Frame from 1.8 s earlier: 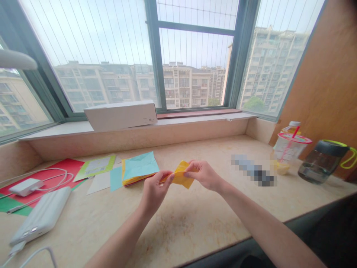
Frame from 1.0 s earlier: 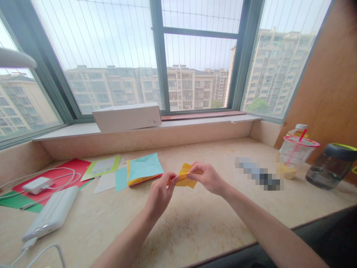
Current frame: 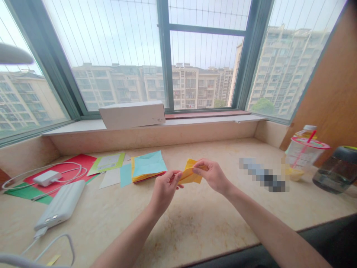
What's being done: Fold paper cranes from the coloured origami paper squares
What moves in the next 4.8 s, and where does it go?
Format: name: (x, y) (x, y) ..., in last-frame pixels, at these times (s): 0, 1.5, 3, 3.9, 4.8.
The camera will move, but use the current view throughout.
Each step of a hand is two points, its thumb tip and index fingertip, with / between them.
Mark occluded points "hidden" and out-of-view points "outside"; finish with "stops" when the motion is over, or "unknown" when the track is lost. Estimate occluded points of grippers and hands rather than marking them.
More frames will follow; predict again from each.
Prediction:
folded yellow origami paper: (191, 173) (192, 169) (179, 167) (186, 167) (188, 166)
left hand: (181, 172)/(183, 176) (182, 173)/(182, 178) (179, 171)/(181, 167) (186, 178)/(189, 168) (190, 177)/(192, 184)
right hand: (193, 169)/(193, 169) (197, 164)/(197, 158) (190, 183)/(178, 183) (191, 171)/(193, 172) (194, 167)/(198, 167)

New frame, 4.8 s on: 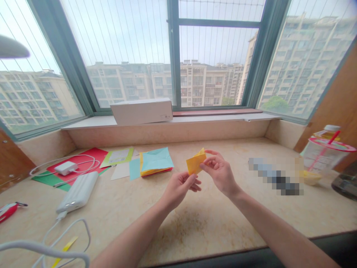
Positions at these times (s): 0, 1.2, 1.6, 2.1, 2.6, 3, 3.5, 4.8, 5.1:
folded yellow origami paper: (195, 163) (191, 166) (201, 177) (199, 180) (195, 180) (194, 180) (193, 180) (200, 175) (201, 177)
left hand: (197, 174)/(199, 181) (185, 167)/(185, 176) (193, 173)/(191, 180) (194, 173)/(195, 175) (192, 171)/(194, 177) (189, 168)/(194, 173) (186, 168)/(188, 175) (195, 176)/(197, 187) (199, 178)/(198, 191)
right hand: (202, 164)/(205, 164) (202, 165)/(201, 173) (197, 170)/(197, 166) (196, 170)/(196, 167) (198, 176)/(190, 175) (199, 178)/(188, 176) (192, 187)/(185, 178) (200, 170)/(197, 169) (199, 171)/(198, 174)

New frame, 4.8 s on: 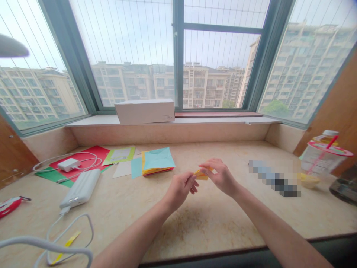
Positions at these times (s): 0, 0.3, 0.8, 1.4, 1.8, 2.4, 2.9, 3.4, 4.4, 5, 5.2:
folded yellow origami paper: (201, 175) (203, 177) (194, 157) (203, 158) (201, 160) (203, 159) (203, 161) (198, 156) (188, 165) (189, 156) (190, 157)
left hand: (197, 176)/(198, 186) (200, 178)/(199, 191) (190, 165)/(194, 171) (199, 173)/(203, 181) (200, 172)/(204, 178) (201, 173)/(204, 178) (200, 176)/(199, 182) (197, 168)/(195, 176) (189, 176)/(190, 181) (183, 158)/(185, 168) (187, 163)/(188, 171)
right hand: (201, 169)/(199, 169) (201, 171)/(200, 174) (199, 167)/(199, 157) (200, 165)/(199, 164) (200, 165)/(198, 164) (200, 165)/(200, 164) (200, 165)/(199, 168) unknown

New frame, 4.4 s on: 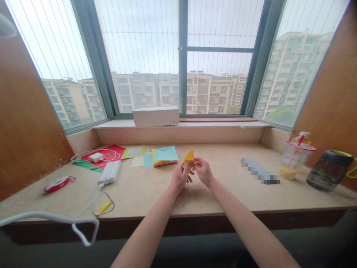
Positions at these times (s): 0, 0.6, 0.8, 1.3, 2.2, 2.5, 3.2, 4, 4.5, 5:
folded yellow origami paper: (189, 156) (190, 150) (191, 152) (191, 153) (192, 155) (192, 156) (196, 159) (192, 157) (194, 153) (193, 154)
left hand: (189, 163)/(191, 168) (185, 151)/(187, 160) (188, 155)/(189, 162) (189, 158)/(189, 164) (190, 157)/(191, 166) (191, 159)/(191, 167) (194, 161)/(194, 172) (191, 159)/(193, 169) (192, 160)/(195, 168) (193, 160)/(194, 166)
right hand: (191, 163)/(191, 162) (191, 157)/(186, 155) (191, 161)/(187, 158) (192, 157)/(195, 152) (191, 158)/(190, 161) (193, 155)/(192, 153) (193, 156)/(190, 159) (200, 149)/(192, 154) (194, 154)/(191, 158) (195, 154)/(195, 152)

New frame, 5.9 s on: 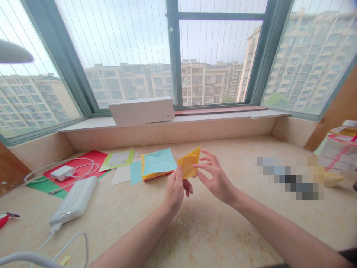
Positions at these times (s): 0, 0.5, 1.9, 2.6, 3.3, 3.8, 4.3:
folded yellow origami paper: (190, 163) (191, 164) (194, 171) (196, 172) (199, 172) stops
left hand: (181, 165)/(191, 174) (186, 168)/(193, 177) (198, 176)/(192, 165) (195, 173)/(193, 164) (197, 176)/(196, 164) (198, 180)/(198, 163) unknown
right hand: (199, 173)/(193, 168) (197, 178)/(192, 178) (200, 175)/(197, 173) (202, 173)/(200, 157) (206, 171)/(202, 169) (206, 165)/(203, 162) (206, 165)/(204, 160)

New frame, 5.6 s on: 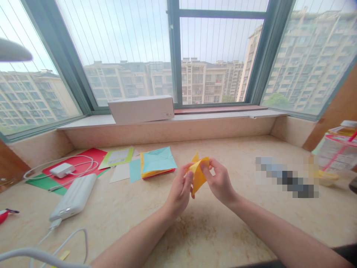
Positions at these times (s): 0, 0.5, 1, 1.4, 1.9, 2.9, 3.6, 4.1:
folded yellow origami paper: (199, 172) (199, 175) (201, 175) (201, 179) (201, 179) (200, 184) stops
left hand: (191, 172)/(195, 168) (200, 177)/(198, 166) (200, 177)/(200, 176) (197, 175)/(201, 180) (198, 175)/(200, 180) (196, 174)/(202, 181) (197, 174)/(200, 181) (197, 176)/(201, 184)
right hand: (202, 165)/(200, 165) (203, 163)/(198, 164) (197, 167)/(197, 165) (196, 169)/(196, 172) (199, 165)/(194, 170) (198, 167)/(191, 169) (194, 172)/(191, 171) (196, 170)/(194, 171)

